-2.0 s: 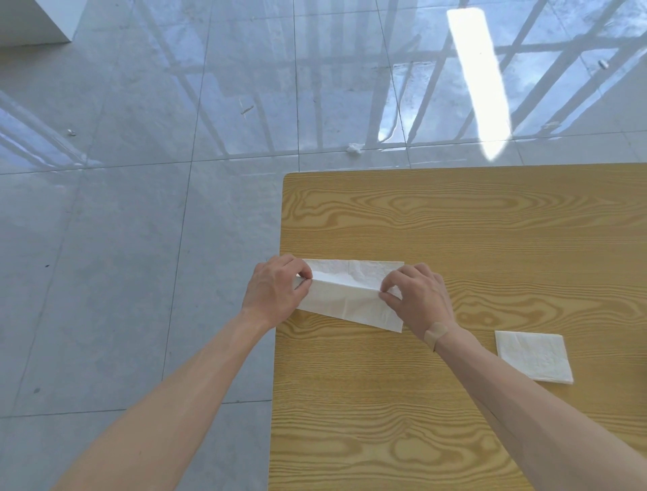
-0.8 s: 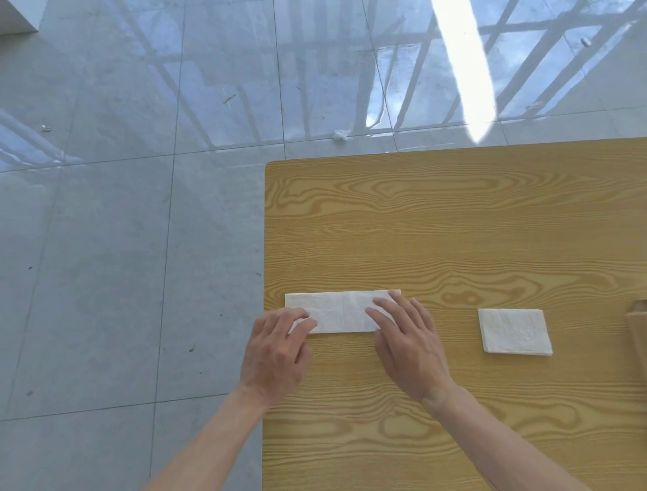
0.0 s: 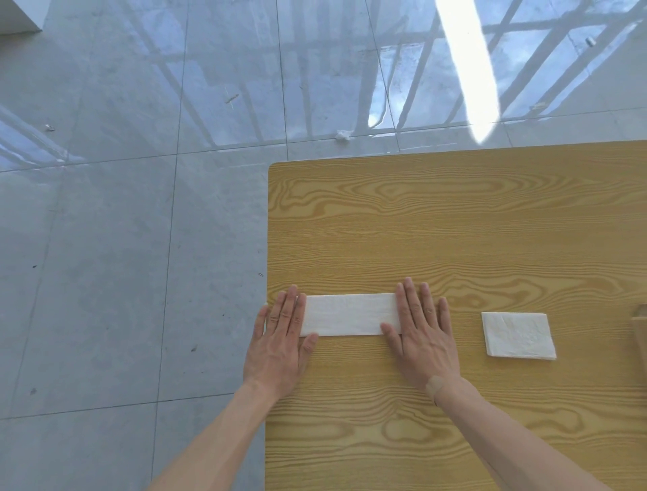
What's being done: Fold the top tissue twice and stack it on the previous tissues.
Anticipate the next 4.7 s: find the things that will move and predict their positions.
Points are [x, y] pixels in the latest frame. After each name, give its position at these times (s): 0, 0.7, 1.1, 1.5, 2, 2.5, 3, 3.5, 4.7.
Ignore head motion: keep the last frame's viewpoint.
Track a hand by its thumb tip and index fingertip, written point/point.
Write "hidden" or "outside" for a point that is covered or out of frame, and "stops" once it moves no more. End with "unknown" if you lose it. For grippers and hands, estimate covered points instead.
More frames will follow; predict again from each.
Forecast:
white paper tissue: [346, 315] [348, 315] [343, 311] [377, 312] [387, 310] [367, 311] [367, 311] [364, 310] [365, 330]
left hand: [311, 332]/[296, 297] [311, 313]/[301, 293] [303, 300]/[298, 300] [365, 303]/[357, 300] [400, 310]/[389, 304] [354, 323]/[353, 299] [363, 339]/[351, 296] [352, 306]/[350, 279] [333, 321]/[335, 317]
right hand: [387, 322]/[406, 287] [399, 336]/[419, 300] [399, 338]/[419, 298] [399, 338]/[419, 298] [397, 338]/[419, 299] [394, 344]/[415, 300] [368, 346]/[379, 305] [372, 320]/[378, 290] [389, 341]/[391, 342]

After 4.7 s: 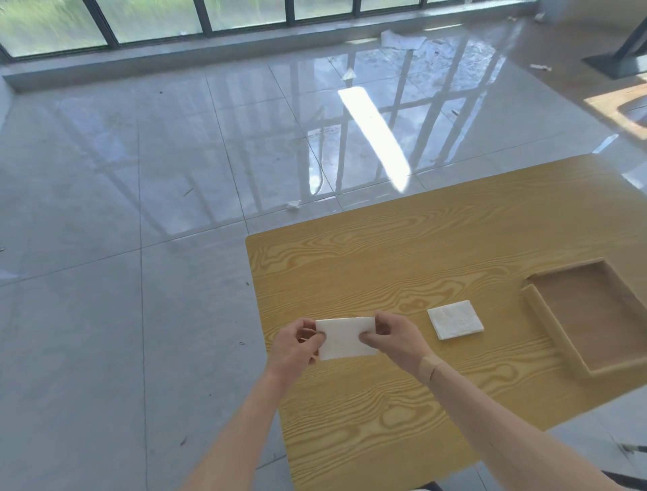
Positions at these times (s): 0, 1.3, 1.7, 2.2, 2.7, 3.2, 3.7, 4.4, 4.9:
white paper tissue: [347, 337] [470, 334] [459, 327] [453, 321] [452, 323] [453, 323] [450, 325] [453, 327] [460, 333]
stack of folded white tissues: [455, 320] [455, 320] [455, 320] [455, 320] [455, 320] [455, 320] [454, 322] [458, 325] [465, 333]
left hand: [322, 335]/[323, 332] [450, 335]/[451, 332] [442, 329]/[443, 328] [438, 322]/[438, 323] [434, 321]/[434, 322] [437, 322]/[435, 323] [445, 324]/[430, 310] [445, 325]/[440, 315] [449, 342]/[448, 326]
right hand: [364, 337]/[365, 337] [498, 329]/[497, 327] [484, 320]/[485, 319] [475, 312]/[478, 313] [472, 313]/[478, 317] [473, 314]/[480, 315] [466, 320]/[459, 301] [465, 320]/[462, 306] [484, 338]/[477, 326]

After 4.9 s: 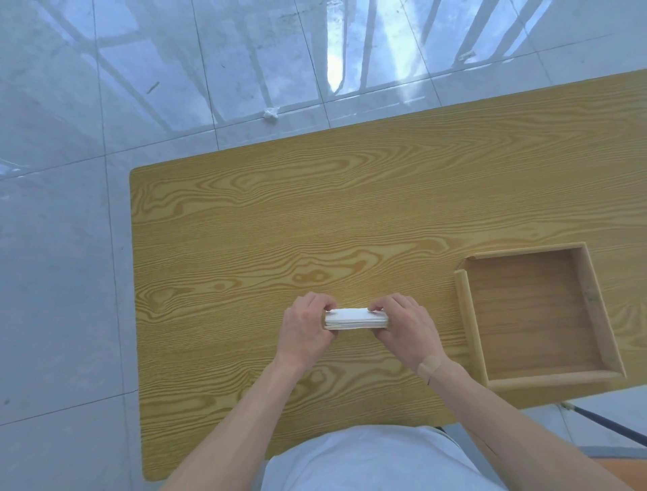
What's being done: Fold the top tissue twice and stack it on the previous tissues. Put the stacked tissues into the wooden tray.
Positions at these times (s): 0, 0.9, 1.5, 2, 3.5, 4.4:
white paper tissue: [356, 316] [380, 329] [530, 352] [585, 354] [534, 317] [525, 318]
stack of folded white tissues: [356, 320] [380, 334] [555, 363] [611, 363] [540, 317] [525, 318]
left hand: [332, 328]/[335, 310] [370, 329]/[369, 319] [501, 352]/[501, 347] [551, 351]/[553, 353] [504, 314]/[500, 321] [506, 343]/[493, 299]
right hand: [376, 328]/[372, 314] [402, 326]/[396, 322] [562, 353]/[558, 344] [613, 352]/[614, 346] [562, 306]/[553, 293] [553, 340]/[541, 298]

